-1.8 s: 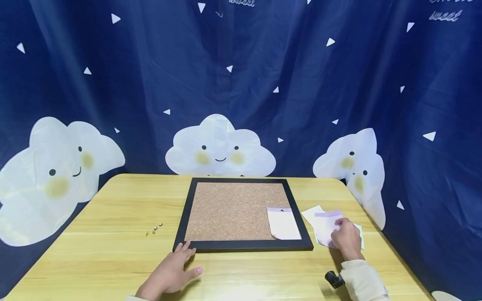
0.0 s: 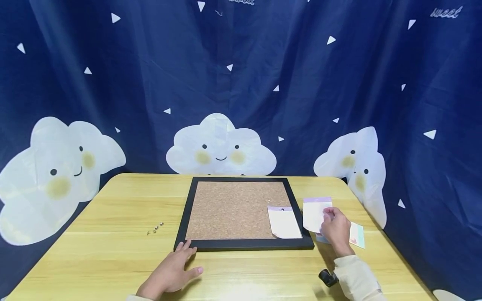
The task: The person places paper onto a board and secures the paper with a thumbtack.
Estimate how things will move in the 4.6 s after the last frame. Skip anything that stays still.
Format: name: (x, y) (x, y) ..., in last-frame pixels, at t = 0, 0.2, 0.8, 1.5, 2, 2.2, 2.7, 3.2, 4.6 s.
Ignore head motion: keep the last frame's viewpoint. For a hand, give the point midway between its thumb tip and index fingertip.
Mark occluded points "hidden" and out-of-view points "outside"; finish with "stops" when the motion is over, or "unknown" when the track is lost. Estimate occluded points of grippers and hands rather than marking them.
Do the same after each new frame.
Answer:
white note paper with purple border: (317, 214) (315, 214) (303, 216) (292, 214) (286, 216) (284, 216) (280, 215) (276, 216) (265, 219)
right hand: (326, 214) (324, 214) (313, 213) (301, 214) (295, 215) (293, 215) (289, 215) (285, 216) (274, 219)

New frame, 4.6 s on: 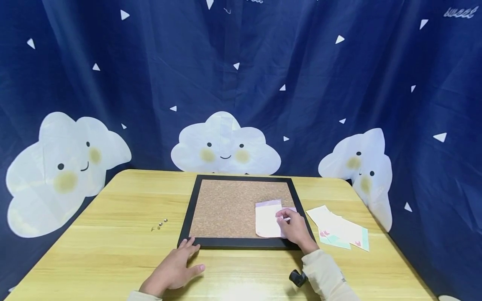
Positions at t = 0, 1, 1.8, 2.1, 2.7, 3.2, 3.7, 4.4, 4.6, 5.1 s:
white note paper with purple border: (268, 218) (262, 218) (260, 218) (259, 219) (257, 220) stops
right hand: (277, 219) (270, 220) (266, 221) (266, 221) (265, 221) (264, 222) stops

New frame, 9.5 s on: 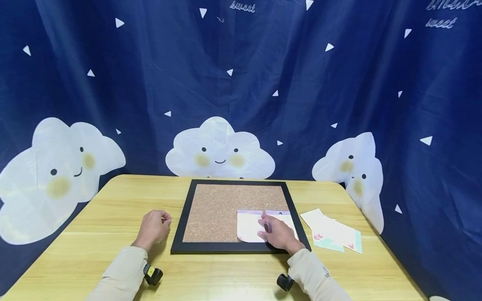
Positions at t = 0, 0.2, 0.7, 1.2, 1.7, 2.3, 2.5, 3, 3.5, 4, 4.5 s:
small metal thumbtack: hidden hidden hidden hidden hidden hidden hidden hidden (212, 211) (220, 208) (225, 208)
left hand: (167, 222) (167, 221) (167, 217) (173, 217) (178, 216) (190, 212) (194, 213) (202, 214) (211, 212) (218, 211) (223, 211)

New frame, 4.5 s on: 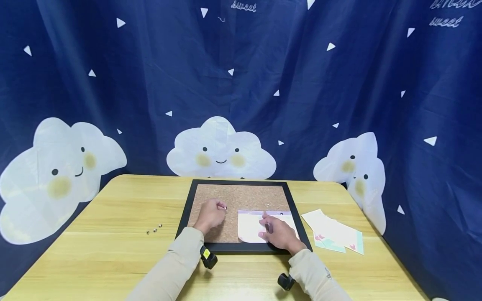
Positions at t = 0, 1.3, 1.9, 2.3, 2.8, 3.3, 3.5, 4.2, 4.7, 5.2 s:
small metal thumbtack: (226, 208) (233, 208) (240, 211) (243, 213) (247, 213) (248, 212) (249, 212) (252, 212) hidden hidden
left hand: (224, 211) (232, 213) (240, 215) (242, 217) (246, 217) (247, 213) (248, 211) (251, 213) stops

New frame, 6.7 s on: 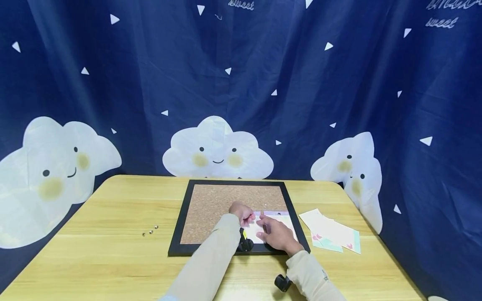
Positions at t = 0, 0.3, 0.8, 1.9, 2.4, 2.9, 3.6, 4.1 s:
left hand: (252, 217) (252, 217) (251, 219) (250, 221) (250, 220) (252, 217) (245, 221) (224, 213)
right hand: (255, 231) (255, 231) (255, 232) (255, 236) (256, 234) (256, 234) (263, 231) (269, 229)

